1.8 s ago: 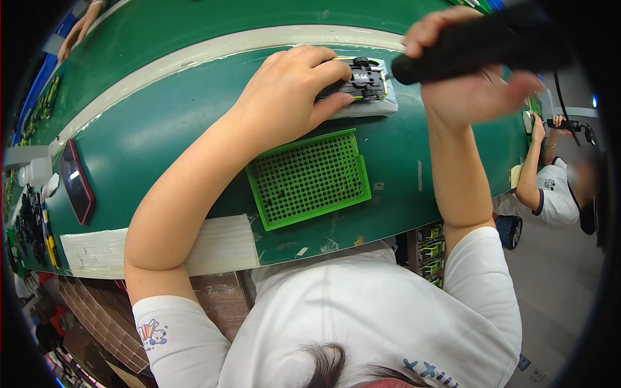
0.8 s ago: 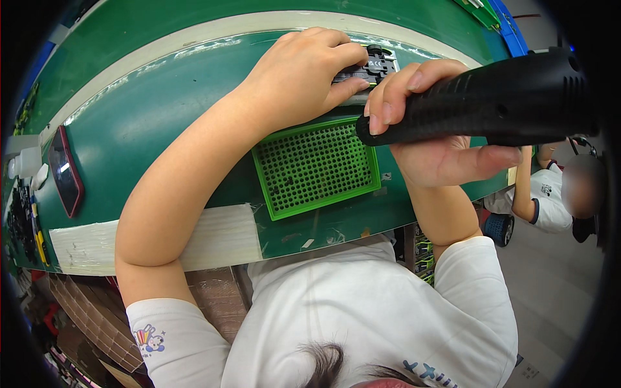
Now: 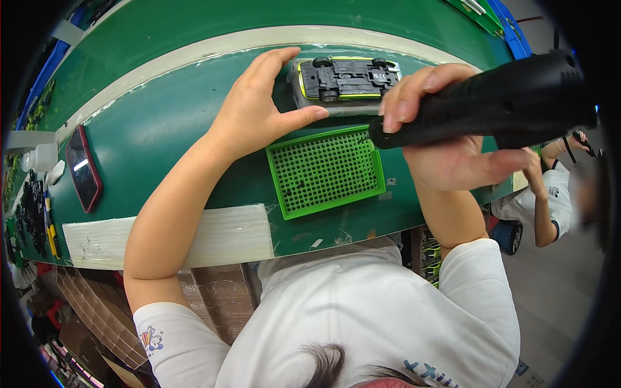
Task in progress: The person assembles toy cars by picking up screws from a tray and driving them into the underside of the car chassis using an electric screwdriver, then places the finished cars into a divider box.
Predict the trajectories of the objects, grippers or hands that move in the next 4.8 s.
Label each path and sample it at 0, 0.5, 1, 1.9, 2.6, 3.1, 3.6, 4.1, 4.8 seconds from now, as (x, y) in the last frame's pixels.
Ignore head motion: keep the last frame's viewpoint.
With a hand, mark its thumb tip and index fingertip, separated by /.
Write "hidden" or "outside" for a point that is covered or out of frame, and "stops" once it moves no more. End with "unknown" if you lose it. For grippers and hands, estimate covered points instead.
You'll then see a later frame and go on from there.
black electric screwdriver: (480, 105) outside outside (554, 62) (537, 43) (519, 27) outside outside (483, 24)
green and black toy car: (347, 79) (349, 83) (346, 86) (156, 101) (163, 106) (144, 128) (236, 97) (274, 108) (222, 122)
left hand: (319, 113)/(295, 53) (319, 113)/(308, 60) (319, 113)/(307, 67) (125, 127)/(99, 77) (159, 71)/(135, 53) (147, 122)/(135, 113) (131, 131)/(201, 51) (268, 138)/(236, 66) (197, 115)/(196, 82)
right hand: (529, 192)/(428, 79) (557, 101)/outside (488, 27)/(316, 8) unknown

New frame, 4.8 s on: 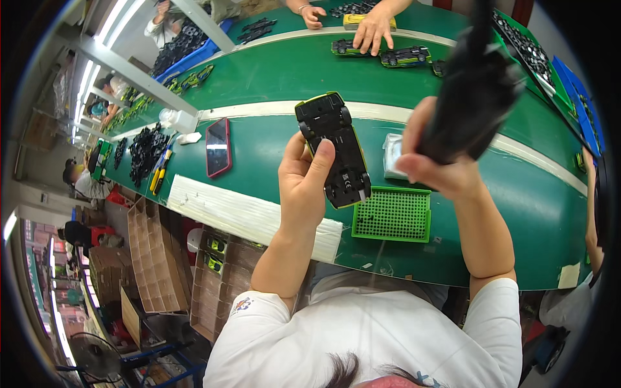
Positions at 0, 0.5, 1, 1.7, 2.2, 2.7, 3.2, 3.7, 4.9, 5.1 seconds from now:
black electric screwdriver: (468, 105) (472, 118) (513, 122) (559, 103) (547, 110) (536, 117) (487, 173) (473, 170) stops
green and black toy car: (334, 149) (199, 258) hidden hidden hidden hidden hidden hidden hidden hidden
green and black toy car: (406, 57) (406, 57) (406, 57) (419, 56) (426, 77) (426, 151) stops
left hand: (323, 141)/(326, 126) (183, 258)/(190, 243) (248, 239)/(237, 242) (408, 66)/(401, 49) (410, 97)/(403, 75) (413, 170)/(416, 146) (422, 165)/(423, 144) (425, 165)/(425, 146) (415, 179)/(425, 144) (415, 178)/(425, 144)
right hand: (397, 161)/(415, 140) (492, 61)/(474, 69) (548, 91)/(533, 87) unknown

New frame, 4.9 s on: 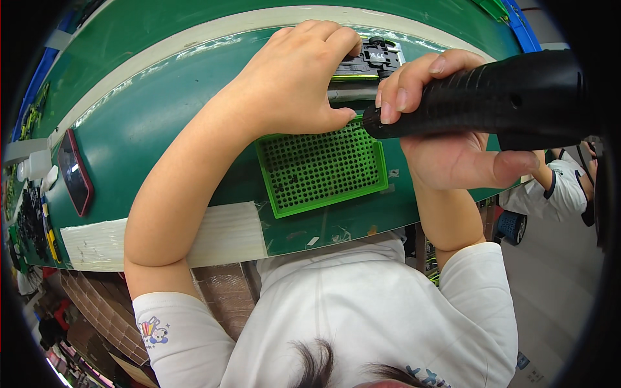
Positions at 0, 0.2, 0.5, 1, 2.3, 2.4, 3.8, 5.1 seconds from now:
black electric screwdriver: (480, 97) (482, 99) (482, 95) (491, 97) (497, 33) (494, 31) (481, 86) (509, 71)
green and black toy car: (361, 60) (361, 59) (359, 58) (360, 58) (367, 58) (364, 57) (357, 61) (343, 58)
left hand: (344, 103)/(350, 49) (345, 101)/(350, 50) (344, 101)/(349, 50) (350, 70)/(345, 51) (347, 79)/(349, 54) (347, 80)/(348, 55) (352, 76)/(347, 54) (307, 89)/(286, 35)
right hand: (537, 201)/(440, 64) (534, 202)/(435, 65) (533, 202)/(432, 64) (545, 206)/(449, 59) (563, 112)/(471, 15) (564, 113)/(469, 13) (546, 181)/(441, 55) (572, 171)/(470, 23)

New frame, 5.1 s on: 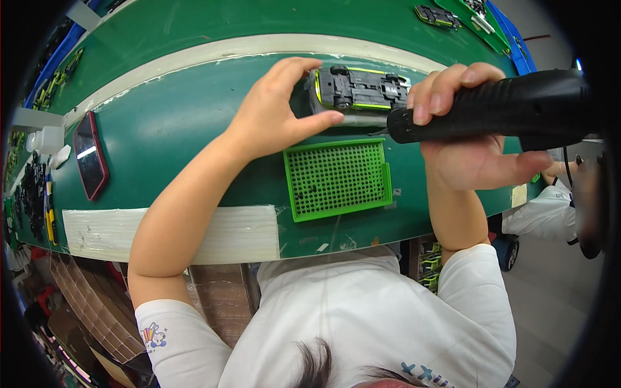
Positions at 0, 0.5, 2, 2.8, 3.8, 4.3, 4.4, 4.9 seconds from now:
black electric screwdriver: (495, 109) (425, 15) (539, 27) (545, 81) (532, 95) (357, 40) (430, 67) (414, 81)
green and black toy car: (363, 89) (357, 94) (298, 81) (181, 95) (127, 253) (237, 212) (177, 210) (154, 302)
left hand: (329, 113)/(316, 62) (331, 118)/(323, 70) (259, 97)/(253, 51) (166, 58)/(149, 43) (96, 250)/(87, 221) (116, 199)/(173, 111) (100, 205)/(138, 129) (124, 296)/(132, 251)
right hand: (547, 184)/(468, 74) (548, 102)/outside (555, 67)/(486, 0) unknown

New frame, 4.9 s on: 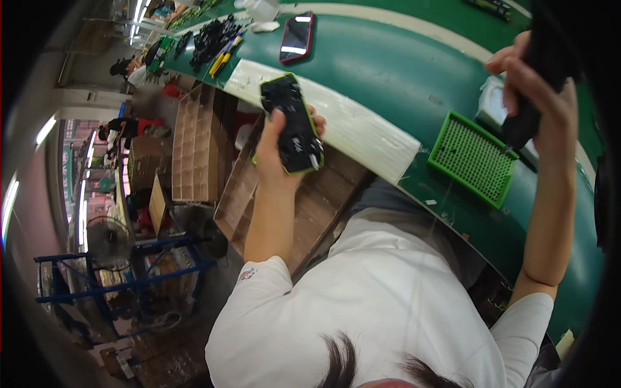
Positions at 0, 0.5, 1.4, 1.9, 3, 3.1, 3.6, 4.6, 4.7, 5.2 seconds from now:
black electric screwdriver: (539, 82) (479, 35) (486, 46) (494, 41) (493, 44) (520, 60) (532, 63) (484, 44) (489, 48) (532, 83)
green and black toy car: (291, 123) (442, 97) (421, 80) (437, 80) (427, 77) (416, 68) (428, 74) (438, 84) (440, 83) (387, 99)
left hand: (267, 111)/(296, 99) (429, 97)/(426, 60) (426, 105)/(407, 64) (430, 108)/(418, 54) (430, 107)/(415, 49) (427, 100)/(404, 43) (432, 104)/(417, 49) (441, 115)/(424, 58) (443, 116)/(429, 61) (381, 82)/(401, 74)
right hand: (511, 59)/(505, 51) (455, 105)/(459, 69) (430, 112)/(451, 69) (433, 101)/(453, 67) (434, 102)/(450, 64) (439, 105)/(463, 80) (444, 102)/(467, 79) (424, 106)/(449, 60) (428, 108)/(452, 60) (469, 142)/(485, 88)

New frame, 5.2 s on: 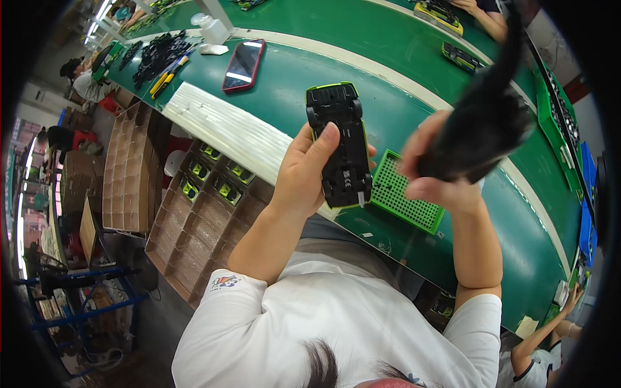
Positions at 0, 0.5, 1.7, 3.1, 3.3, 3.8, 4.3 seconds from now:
black electric screwdriver: (475, 131) (488, 140) (591, 210) (565, 181) (541, 188) (508, 190) (503, 183)
green and black toy car: (340, 145) (177, 196) hidden hidden hidden hidden hidden
green and black toy car: hidden hidden (497, 74) (477, 157) (471, 154) (464, 151) (464, 151)
left hand: (331, 125)/(349, 116) (160, 192)/(170, 181) (426, 23)/(426, 17) (444, 164)/(455, 144) (454, 164)/(458, 145) stops
right hand: (413, 183)/(429, 133) (509, 106)/(496, 106) unknown

